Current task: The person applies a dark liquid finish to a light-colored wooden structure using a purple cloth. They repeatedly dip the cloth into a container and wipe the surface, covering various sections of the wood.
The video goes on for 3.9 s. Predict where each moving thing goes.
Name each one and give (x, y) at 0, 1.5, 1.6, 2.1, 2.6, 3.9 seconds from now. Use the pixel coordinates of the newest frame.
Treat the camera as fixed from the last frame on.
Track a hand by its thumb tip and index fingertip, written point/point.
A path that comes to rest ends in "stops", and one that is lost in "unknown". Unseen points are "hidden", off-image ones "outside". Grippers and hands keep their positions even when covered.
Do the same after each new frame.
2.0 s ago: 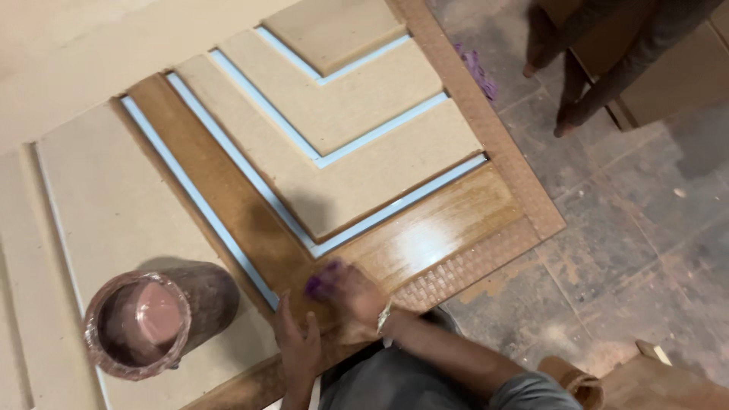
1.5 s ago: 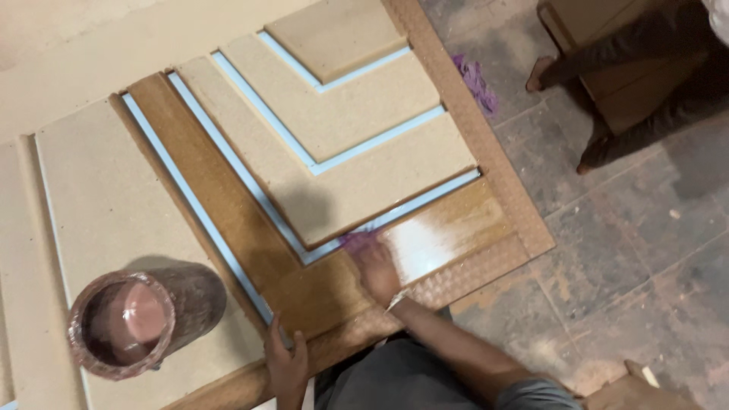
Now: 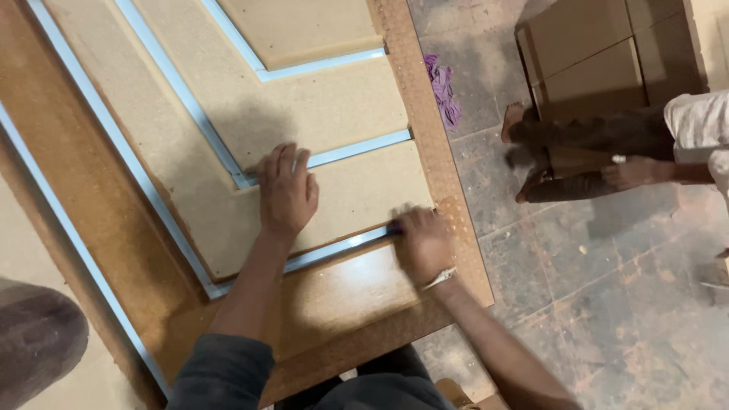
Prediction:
purple wiping cloth: (398, 227) (409, 210) (418, 201) (324, 237) (295, 251) (180, 281)
left hand: (311, 178)/(306, 153) (326, 179)/(318, 153) (327, 177)/(318, 152) (322, 174)/(314, 150) (310, 173)/(309, 153) (136, 249)/(114, 227)
right hand: (398, 232)/(395, 220) (385, 230)/(394, 212) (399, 222)/(404, 204) (325, 248)/(325, 239) (301, 268)/(301, 256) (189, 284)/(171, 271)

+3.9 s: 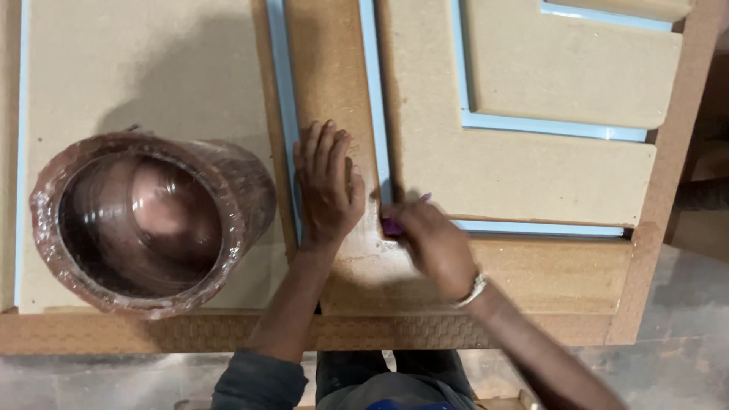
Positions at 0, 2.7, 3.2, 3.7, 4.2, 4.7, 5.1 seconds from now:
purple wiping cloth: (394, 224) hidden (411, 212) (482, 229) (448, 273) (458, 371) (384, 404)
brown-stained metal can: (150, 222) (150, 222) (150, 222) (150, 222) (150, 222) (219, 224) (361, 272)
left hand: (353, 167)/(344, 134) (349, 138)/(331, 97) (354, 160)/(342, 116) (337, 215)/(323, 176) (137, 322)/(135, 271) (190, 321)/(119, 287) (317, 347)/(287, 297)

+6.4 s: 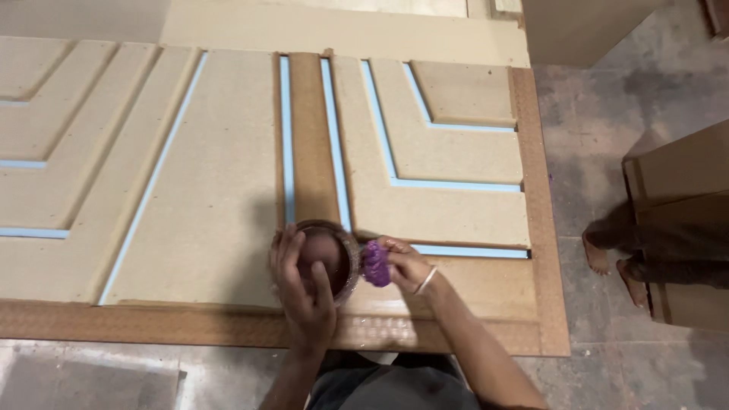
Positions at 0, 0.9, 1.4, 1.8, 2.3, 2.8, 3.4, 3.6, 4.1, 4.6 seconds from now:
purple wiping cloth: (376, 263) (487, 166) (461, 166) (408, 173) (424, 176) (452, 177) (519, 178) (525, 176) stops
brown-stained metal can: (323, 263) (363, 236) stops
left hand: (316, 262)/(301, 236) (402, 178)/(388, 165) (397, 178)/(385, 163) (397, 180)/(387, 164) (399, 184)/(388, 169) (419, 183)/(412, 167) (425, 184)/(413, 171) stops
right hand: (378, 255)/(373, 250) (487, 171)/(481, 165) (460, 167)/(456, 161) (416, 173)/(418, 166) (433, 174)/(430, 165) (465, 177)/(462, 170) (527, 173)/(527, 170) (527, 180)/(522, 181) (528, 181)/(524, 181) (534, 179)/(525, 179)

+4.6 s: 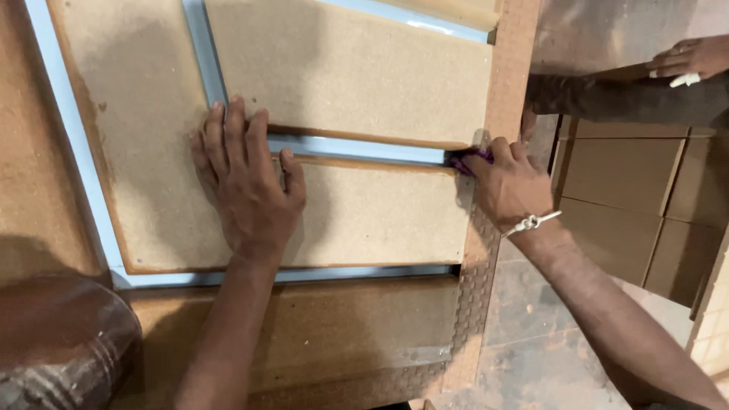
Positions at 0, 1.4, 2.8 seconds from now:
purple wiping cloth: (472, 161) (272, 149) (491, 172)
left hand: (281, 153)/(260, 114) (201, 170)/(145, 121) (238, 179)/(225, 137)
right hand: (484, 168)/(471, 159) (286, 171)/(263, 147) (495, 170)/(504, 149)

